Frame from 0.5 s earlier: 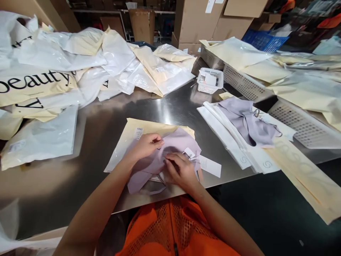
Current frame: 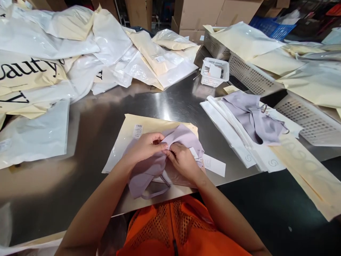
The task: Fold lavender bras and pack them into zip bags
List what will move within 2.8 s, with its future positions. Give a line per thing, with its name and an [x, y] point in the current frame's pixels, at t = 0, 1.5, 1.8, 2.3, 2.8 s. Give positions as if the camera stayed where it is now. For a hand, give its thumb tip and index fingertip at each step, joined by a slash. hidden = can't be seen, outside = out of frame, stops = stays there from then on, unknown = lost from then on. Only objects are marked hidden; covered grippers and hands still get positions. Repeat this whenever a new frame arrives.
left hand: [168, 145]/[163, 148] [161, 133]/[151, 142] [156, 136]/[155, 144] [152, 143]/[151, 146] [148, 143]/[151, 147]
right hand: [164, 149]/[167, 155] [169, 156]/[176, 160] [175, 159]/[178, 148] [172, 160]/[172, 150] [186, 142]/[184, 137]

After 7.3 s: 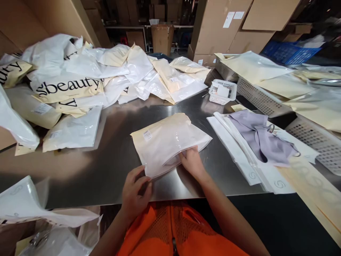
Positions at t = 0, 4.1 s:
left hand: [147, 180]/[150, 178] [163, 107]/[162, 116]

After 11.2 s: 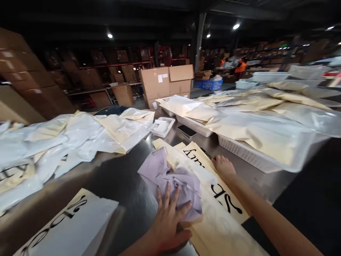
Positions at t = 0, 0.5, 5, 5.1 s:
lavender bra: [172, 183] [147, 185] [141, 183] [142, 183]
stack of flat empty zip bags: [205, 210] [197, 211] [200, 214] [204, 221]
white basket of packed bags: [261, 142] [263, 141] [242, 173] [242, 173]
white basket of packed bags: [304, 115] [304, 115] [336, 134] outside
left hand: [189, 229]/[191, 201] [168, 219]/[171, 200] [162, 205]/[163, 187] [163, 205]/[164, 187]
right hand: [213, 159]/[215, 161] [225, 145]/[224, 142] [319, 147]/[315, 140] [325, 147]/[322, 138]

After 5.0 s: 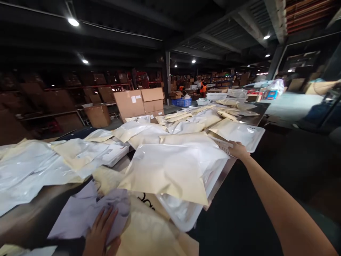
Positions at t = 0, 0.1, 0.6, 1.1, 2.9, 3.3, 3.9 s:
cream and clear zip bag: [29, 250] [29, 250] [29, 250] [29, 250] hidden outside hidden
lavender bra: [91, 213] [92, 212] [87, 199] stops
stack of flat empty zip bags: [144, 228] [145, 235] outside outside outside stops
white basket of packed bags: [232, 135] [234, 135] [229, 151] hidden hidden hidden hidden
left hand: [113, 233]/[116, 210] [114, 233]/[117, 211] outside/[79, 246] outside unknown
right hand: [229, 145]/[228, 140] [229, 144]/[229, 138] outside outside/[105, 226] unknown

